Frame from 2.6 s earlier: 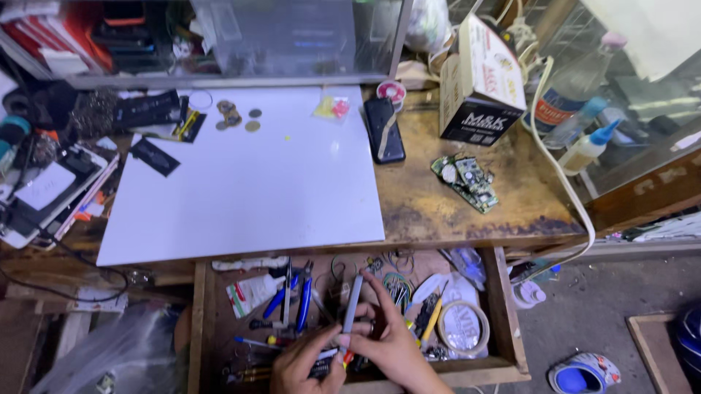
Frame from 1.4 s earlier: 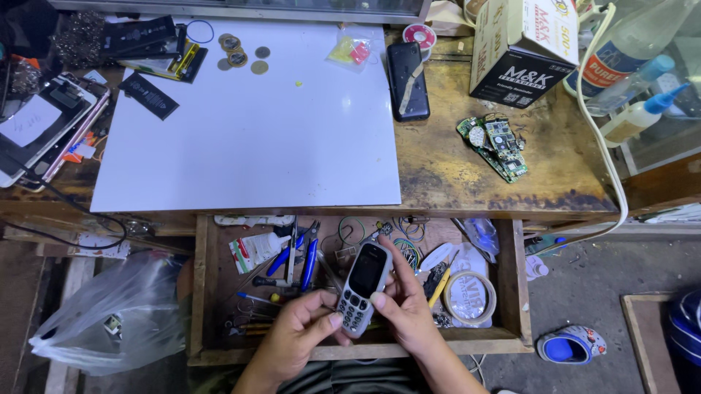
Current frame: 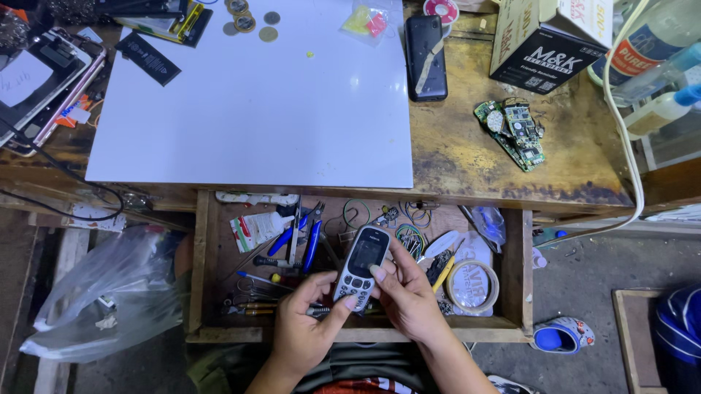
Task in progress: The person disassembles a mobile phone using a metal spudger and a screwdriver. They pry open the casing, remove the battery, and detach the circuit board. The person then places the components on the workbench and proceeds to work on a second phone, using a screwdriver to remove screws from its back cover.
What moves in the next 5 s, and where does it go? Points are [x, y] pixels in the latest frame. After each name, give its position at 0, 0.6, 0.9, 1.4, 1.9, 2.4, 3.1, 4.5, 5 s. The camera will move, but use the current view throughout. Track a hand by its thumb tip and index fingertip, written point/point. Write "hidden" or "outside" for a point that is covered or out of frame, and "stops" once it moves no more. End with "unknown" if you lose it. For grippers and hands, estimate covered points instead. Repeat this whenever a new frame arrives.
grey keypad mobile phone: [361, 269] [362, 272] [362, 268] [365, 265] [371, 271] [353, 266] [354, 275] [370, 287] [378, 270]
grey phone back cover: hidden [368, 271] [368, 269] [371, 266] [375, 272] [358, 268] [357, 270] [312, 280] [255, 220]
black phone battery: hidden hidden hidden hidden hidden hidden hidden [367, 284] [380, 266]
left hand: [352, 299]/[343, 277] [366, 313]/[348, 279] [349, 307]/[345, 280] [347, 309]/[347, 284] [347, 308]/[342, 283] [350, 302]/[340, 265] [346, 313]/[348, 268] [315, 305]/[303, 259] [231, 256]/[211, 236]
right hand: [378, 273]/[378, 233] [361, 289]/[377, 225] [363, 280]/[376, 224] [373, 263]/[370, 232] [391, 253]/[359, 256] [370, 275]/[354, 242] [361, 291]/[349, 249] [407, 288]/[340, 269] [434, 256]/[358, 242]

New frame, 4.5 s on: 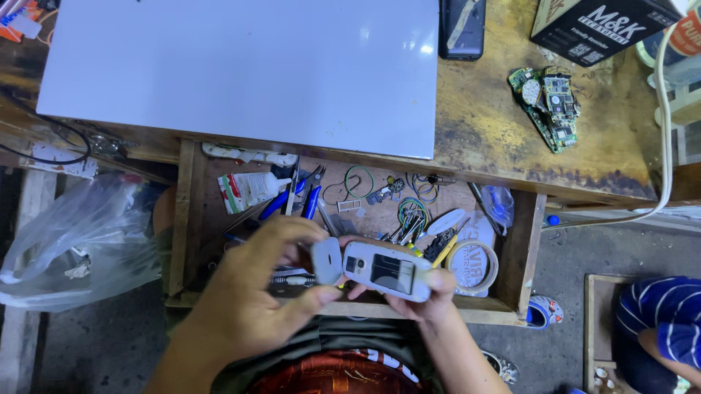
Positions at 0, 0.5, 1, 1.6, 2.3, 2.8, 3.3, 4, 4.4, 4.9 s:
grey keypad mobile phone: [387, 270] [400, 254] [390, 247] [389, 246] [395, 251] [397, 244] [395, 243] [393, 217] stops
grey phone back cover: [326, 260] [266, 186] [285, 99] stops
black phone battery: [392, 273] [413, 257] hidden hidden [387, 275] [256, 150] [108, 9] hidden hidden hidden
left hand: [334, 293]/[322, 238] [241, 233]/[215, 202] [351, 230]/[338, 196] [378, 281]/[369, 243] [368, 288]/[359, 241] [230, 189]/[218, 173] [165, 113]/[139, 94] [286, 225]/[280, 213] [275, 219]/[271, 209] [322, 254]/[317, 244]
right hand: [433, 279]/[351, 244] [466, 246]/[379, 220] [418, 282]/[377, 209] [407, 283]/[380, 207] [420, 282]/[382, 209] [458, 230]/[374, 205] [458, 226]/[374, 208] [441, 215]/[394, 202] [424, 228]/[395, 193] [427, 221]/[398, 194]

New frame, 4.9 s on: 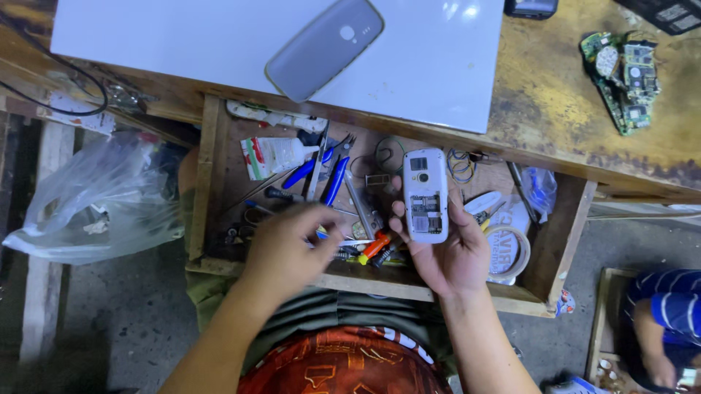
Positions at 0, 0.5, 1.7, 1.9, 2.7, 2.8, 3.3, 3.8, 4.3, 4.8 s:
grey keypad mobile phone: [425, 196] [434, 196] [410, 245] [379, 266] [367, 274] [366, 274] [366, 273] [372, 270] [375, 273] [383, 279]
orange and yellow screwdriver: [373, 247] [371, 243] [323, 214] [308, 235] [351, 287] [349, 288] [370, 300] [359, 302] [350, 304] [364, 304]
left hand: [343, 230]/[338, 218] [365, 254]/[354, 240] [332, 233]/[313, 206] [323, 255]/[288, 230] [357, 303]/[344, 291] [357, 302]/[344, 291] [356, 317]/[360, 300] [367, 312]/[362, 297] [367, 309]/[355, 290] [370, 309]/[353, 291]
right hand: [460, 202]/[429, 170] [468, 200]/[430, 171] [409, 271]/[442, 216] [391, 295]/[389, 244] [381, 305]/[368, 270] [381, 305]/[369, 270] [383, 304]/[372, 265] [383, 302]/[373, 248] [384, 301]/[376, 240] [383, 303]/[377, 246]

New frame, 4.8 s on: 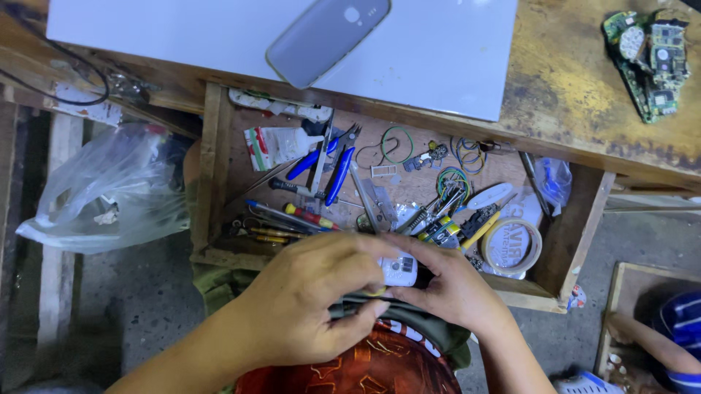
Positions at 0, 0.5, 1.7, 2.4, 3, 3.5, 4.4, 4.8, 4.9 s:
grey keypad mobile phone: [392, 268] [385, 264] [382, 273] [372, 270] [373, 271] [374, 270] [366, 274] stops
orange and yellow screwdriver: [375, 290] [370, 270] [381, 251] [362, 242] [356, 245] [362, 237] [307, 243] [313, 269] [325, 275]
left hand: [379, 296]/[363, 277] [376, 285]/[360, 260] [377, 258]/[374, 237] [377, 254]/[362, 222] [379, 257]/[359, 239] [373, 256]/[355, 225] [329, 256]/[293, 234] [334, 272]/[314, 255] [330, 275]/[311, 260]
right hand: [391, 293]/[387, 235] [390, 295]/[384, 238] [386, 302]/[380, 248] [387, 301]/[378, 246] [386, 300]/[382, 245] [387, 301]/[380, 245] [384, 303]/[372, 276] stops

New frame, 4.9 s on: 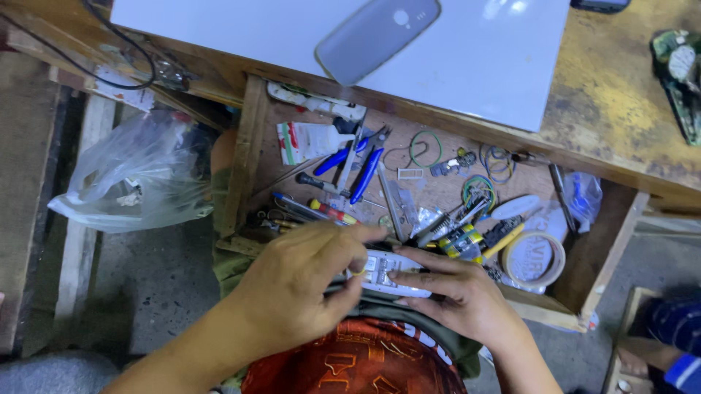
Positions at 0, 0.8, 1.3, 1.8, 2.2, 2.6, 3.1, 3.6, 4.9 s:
orange and yellow screwdriver: [357, 270] [336, 248] [345, 244] [339, 256] [341, 263] [360, 286] [353, 283] [355, 271] [337, 248]
left hand: [361, 271]/[346, 254] [361, 258]/[339, 239] [362, 257]/[341, 231] [360, 268]/[328, 244] [358, 274]/[331, 253] [356, 288]/[355, 267] [364, 285]/[355, 262] [362, 285]/[347, 260] [356, 263]/[321, 237]
right hand: [405, 304]/[394, 278] [406, 306]/[394, 277] [407, 302]/[395, 272] [407, 303]/[396, 272] [407, 302]/[396, 271] [407, 301]/[397, 270] [407, 300]/[395, 269] [406, 300]/[400, 261] [406, 301]/[408, 251]

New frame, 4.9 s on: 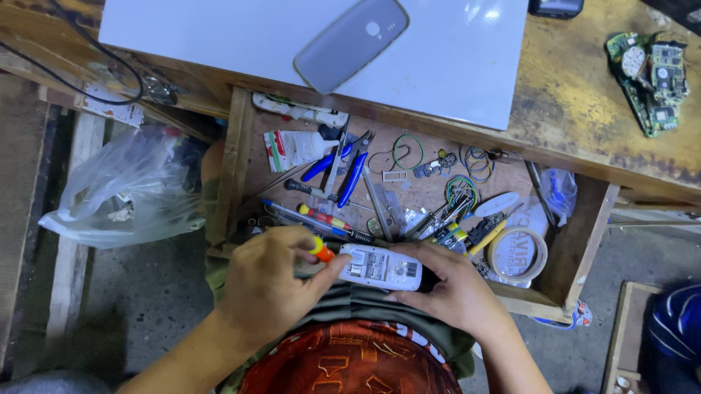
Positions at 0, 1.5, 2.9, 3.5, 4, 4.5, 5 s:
grey keypad mobile phone: [379, 267] [385, 328] stops
orange and yellow screwdriver: [321, 250] [340, 280] [358, 307] [343, 297] [357, 283] [378, 277] [382, 281]
left hand: [341, 263]/[304, 239] [359, 296]/[322, 270] [367, 311]/[348, 300] [362, 305]/[342, 294] [369, 303]/[346, 278] [391, 289]/[368, 270] [395, 293]/[376, 276]
right hand: [393, 299]/[393, 250] [378, 315]/[364, 305] [378, 310]/[365, 309] [378, 311]/[363, 311] [378, 311]/[365, 316] stops

